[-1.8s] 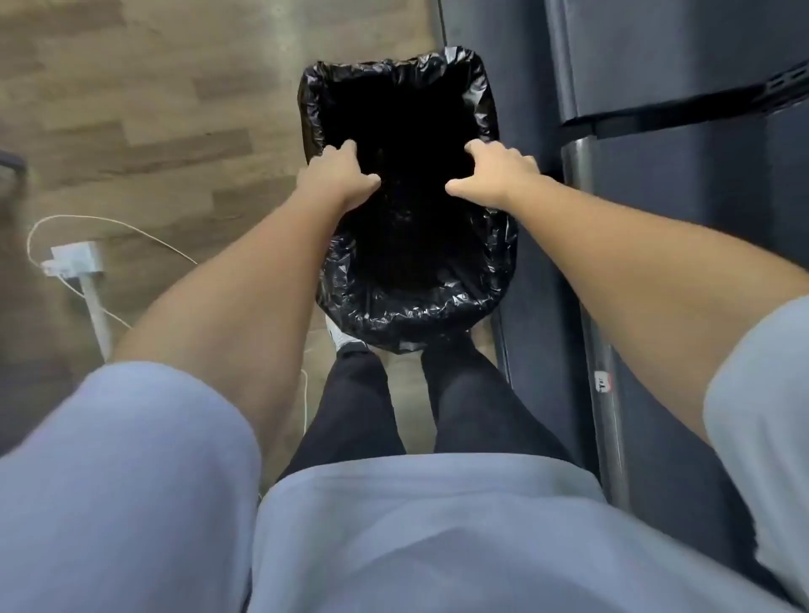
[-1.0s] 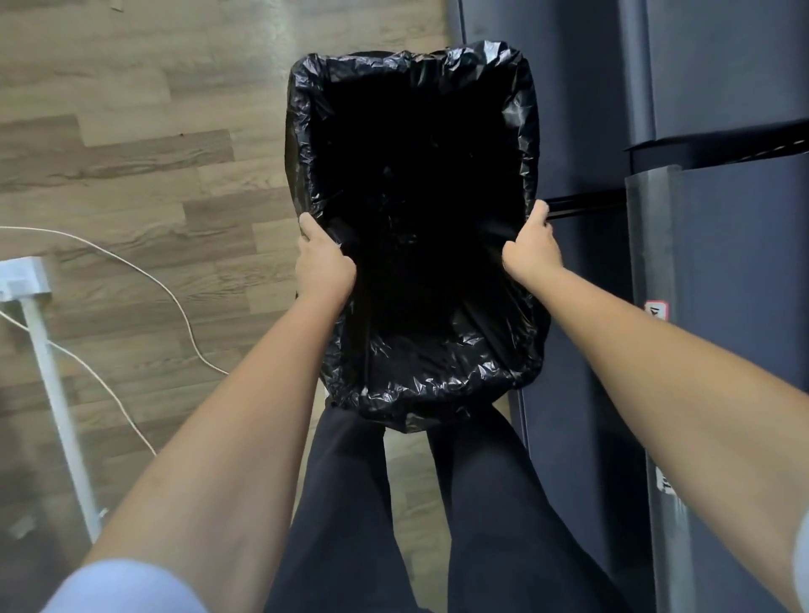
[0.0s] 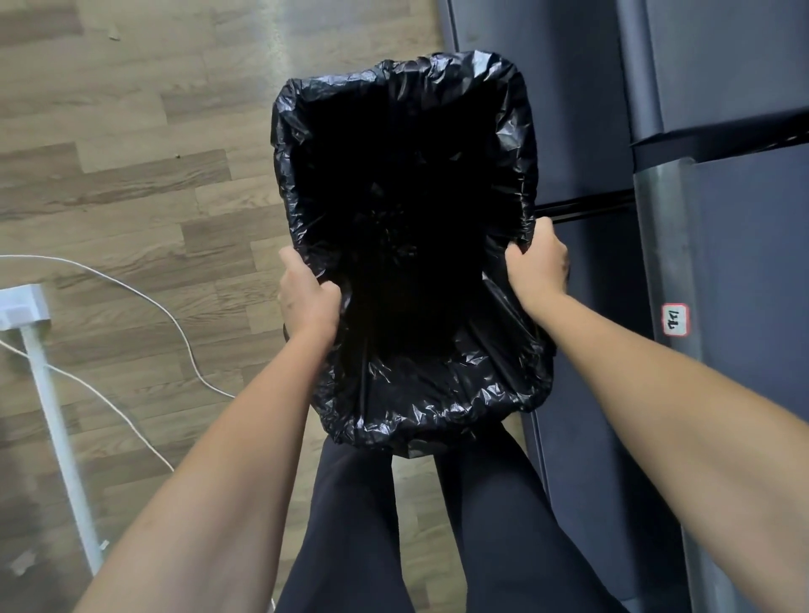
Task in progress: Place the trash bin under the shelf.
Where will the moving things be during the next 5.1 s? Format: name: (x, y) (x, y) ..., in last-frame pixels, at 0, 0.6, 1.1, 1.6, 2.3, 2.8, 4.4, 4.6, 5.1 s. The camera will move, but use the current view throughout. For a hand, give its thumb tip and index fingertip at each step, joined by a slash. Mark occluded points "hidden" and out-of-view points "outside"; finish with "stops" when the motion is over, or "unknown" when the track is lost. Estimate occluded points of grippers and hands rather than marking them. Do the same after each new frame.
trash bin with black liner: (412, 250) (330, 216) (285, 58) outside outside outside hidden hidden hidden
left hand: (312, 289)/(302, 262) (186, 255)/(162, 224) (126, 105)/(103, 77) outside outside outside unknown
right hand: (520, 244)/(525, 242) (486, 165)/(495, 162) outside outside outside outside unknown

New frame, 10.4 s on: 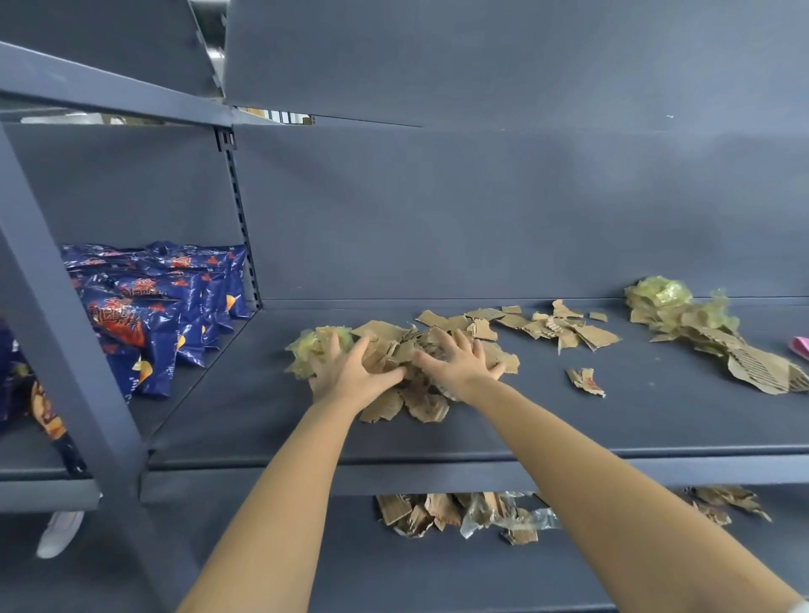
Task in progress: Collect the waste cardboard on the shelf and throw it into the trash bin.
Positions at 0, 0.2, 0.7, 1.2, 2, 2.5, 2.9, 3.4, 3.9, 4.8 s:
bunch of cardboard scraps with green plastic: (394, 367) (394, 366) (400, 359) (429, 340) (560, 331) (623, 381) (688, 454) (725, 564) outside outside
left hand: (404, 367)/(369, 330) (405, 382)/(377, 339) (392, 375)/(385, 342) (418, 359)/(411, 319) (550, 359)/(529, 304) (619, 424)/(589, 362) (684, 508)/(648, 428) outside/(684, 519) outside outside
right hand: (408, 350)/(428, 328) (389, 369)/(405, 337) (394, 368)/(406, 339) (425, 348)/(440, 323) (557, 347)/(567, 317) (631, 413)/(631, 371) (704, 495)/(691, 435) (752, 610)/(732, 542) outside outside

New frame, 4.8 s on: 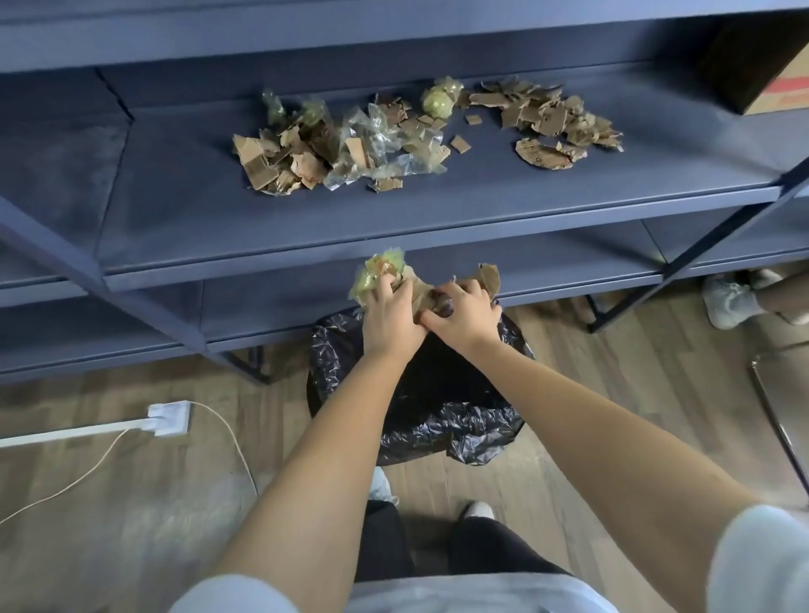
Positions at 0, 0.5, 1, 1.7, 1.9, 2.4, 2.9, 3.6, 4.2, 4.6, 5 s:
bunch of cardboard scraps with green plastic: (425, 288) (429, 310) (435, 374) (409, 365) stops
left hand: (419, 316)/(408, 278) (418, 330)/(410, 299) (418, 351)/(411, 327) (410, 212)/(418, 197) (402, 107)/(414, 92) outside outside outside outside outside outside
right hand: (422, 309)/(436, 287) (423, 324)/(434, 303) (424, 344)/(431, 322) (430, 217)/(425, 218) (428, 117)/(421, 126) outside outside outside outside outside outside

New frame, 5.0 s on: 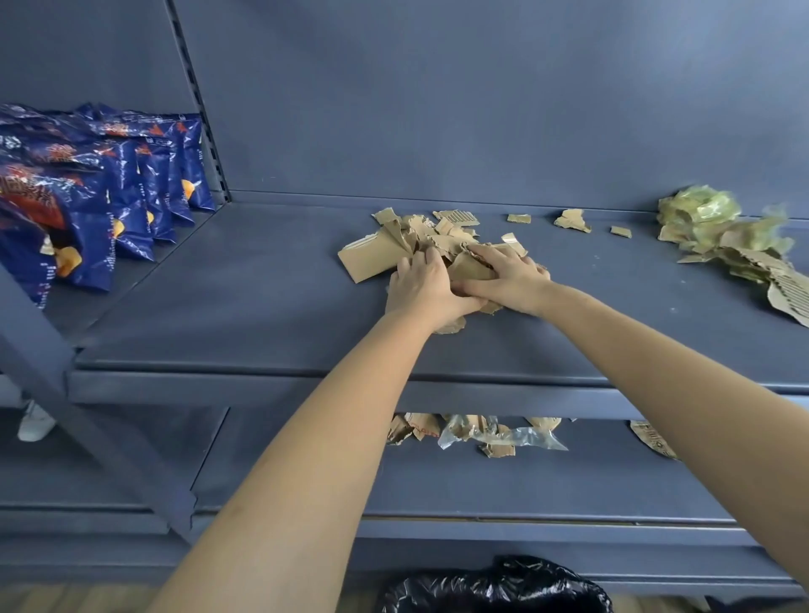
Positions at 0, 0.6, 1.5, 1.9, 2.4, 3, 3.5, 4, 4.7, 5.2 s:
bunch of brown cardboard scraps: (449, 259) (440, 256) (424, 274) (433, 268) (460, 255) (524, 235) (596, 265) (630, 437) outside outside
left hand: (484, 297)/(436, 258) (482, 295)/(425, 218) (433, 312)/(403, 246) (442, 276)/(417, 246) (469, 279)/(426, 243) (493, 256)/(480, 228) (587, 308)/(560, 271) (652, 519)/(606, 452) outside outside
right hand: (447, 282)/(461, 244) (455, 275)/(458, 244) (409, 287)/(427, 239) (457, 263)/(432, 233) (509, 250)/(486, 245) (589, 237)/(562, 220) (692, 295)/(663, 271) (769, 522)/(733, 484) outside outside

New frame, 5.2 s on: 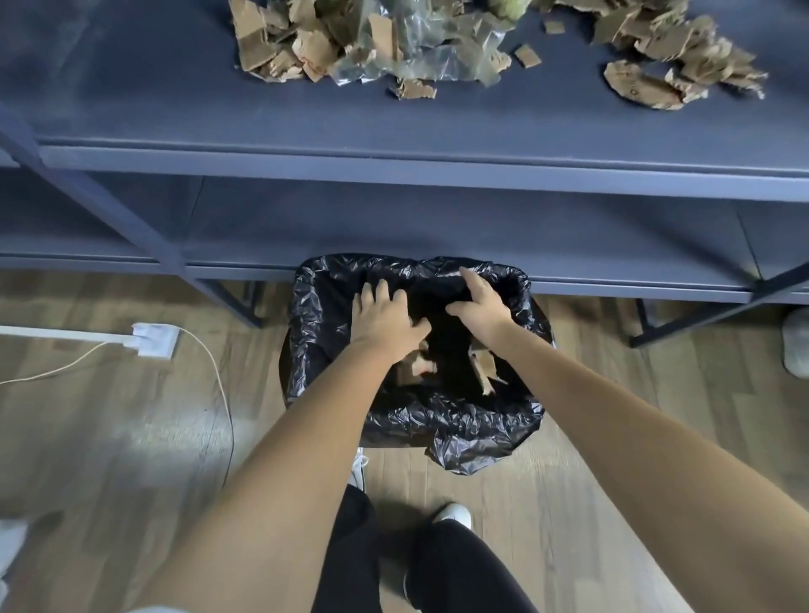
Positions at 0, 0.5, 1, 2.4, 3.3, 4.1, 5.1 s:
left hand: (423, 313)/(398, 291) outside unknown
right hand: (447, 306)/(457, 270) (487, 112)/(456, 106) outside outside outside outside outside

